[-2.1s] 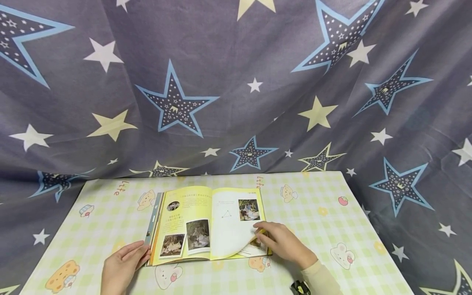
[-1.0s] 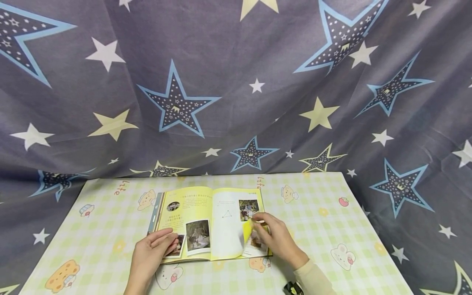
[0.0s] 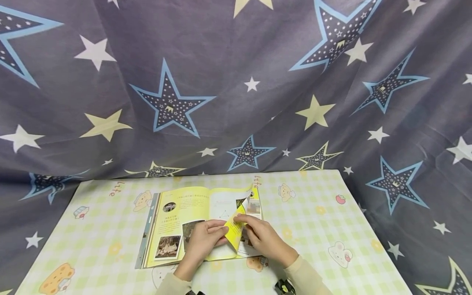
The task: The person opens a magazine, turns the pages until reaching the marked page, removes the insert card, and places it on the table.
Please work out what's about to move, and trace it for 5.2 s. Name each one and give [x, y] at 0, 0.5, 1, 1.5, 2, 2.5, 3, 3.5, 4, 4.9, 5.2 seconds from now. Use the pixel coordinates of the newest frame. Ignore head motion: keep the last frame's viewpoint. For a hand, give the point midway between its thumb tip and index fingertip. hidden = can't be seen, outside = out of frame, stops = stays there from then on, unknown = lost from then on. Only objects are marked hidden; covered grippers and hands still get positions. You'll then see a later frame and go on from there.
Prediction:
left hand: [222, 223] [211, 223] [170, 226] [146, 240] [142, 246] [140, 246] [137, 243] [147, 237] [166, 230] [215, 225] [220, 225]
right hand: [234, 221] [237, 223] [238, 233] [239, 242] [240, 242] [243, 237] [248, 226] [246, 223] [242, 220] [233, 221] [233, 223]

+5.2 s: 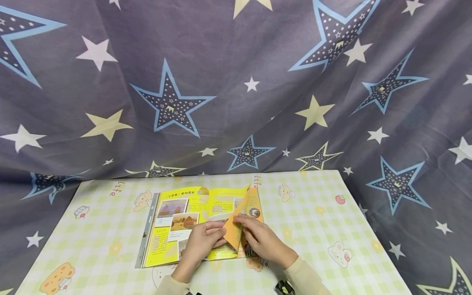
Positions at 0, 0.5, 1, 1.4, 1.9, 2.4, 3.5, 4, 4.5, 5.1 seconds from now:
left hand: [220, 225] [201, 223] [162, 231] [146, 239] [142, 244] [141, 243] [147, 236] [154, 232] [170, 228] [201, 223]
right hand: [233, 222] [236, 224] [237, 238] [238, 241] [237, 242] [238, 241] [235, 241] [245, 220] [242, 217] [233, 221]

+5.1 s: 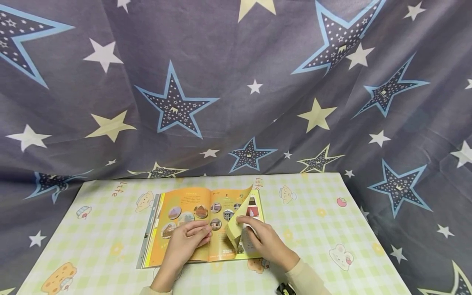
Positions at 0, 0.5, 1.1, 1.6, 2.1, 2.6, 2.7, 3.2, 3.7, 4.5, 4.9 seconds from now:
left hand: [203, 224] [219, 225] [195, 226] [154, 237] [143, 248] [143, 248] [144, 247] [143, 245] [144, 238] [202, 223] [219, 221]
right hand: [235, 222] [231, 225] [235, 226] [235, 237] [235, 244] [238, 245] [239, 244] [244, 241] [248, 227] [237, 221] [232, 223]

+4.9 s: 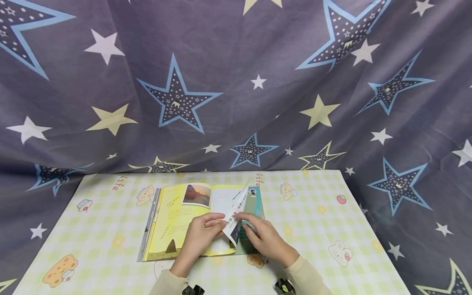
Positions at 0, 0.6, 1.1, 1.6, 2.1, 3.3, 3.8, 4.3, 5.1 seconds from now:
pink card with a white goose: hidden [225, 216] [225, 216] [225, 216] [225, 216] [225, 216] [224, 216] [224, 215] [242, 209]
left hand: [220, 217] [191, 220] [154, 231] [146, 239] [150, 235] [177, 239] stops
right hand: [233, 219] [241, 216] [244, 215] [246, 214] [245, 214] [240, 211] [234, 212] [231, 214] [249, 209]

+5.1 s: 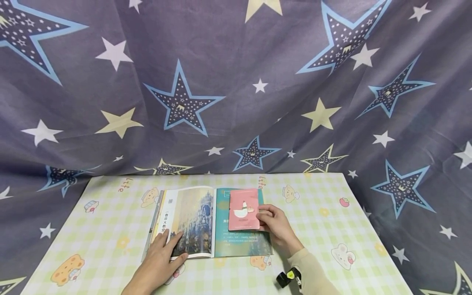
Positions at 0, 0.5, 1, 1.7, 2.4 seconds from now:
pink card with a white goose: [244, 210] [273, 207] [293, 206] stops
right hand: [251, 211] [279, 209] [300, 206] [302, 206] [305, 204]

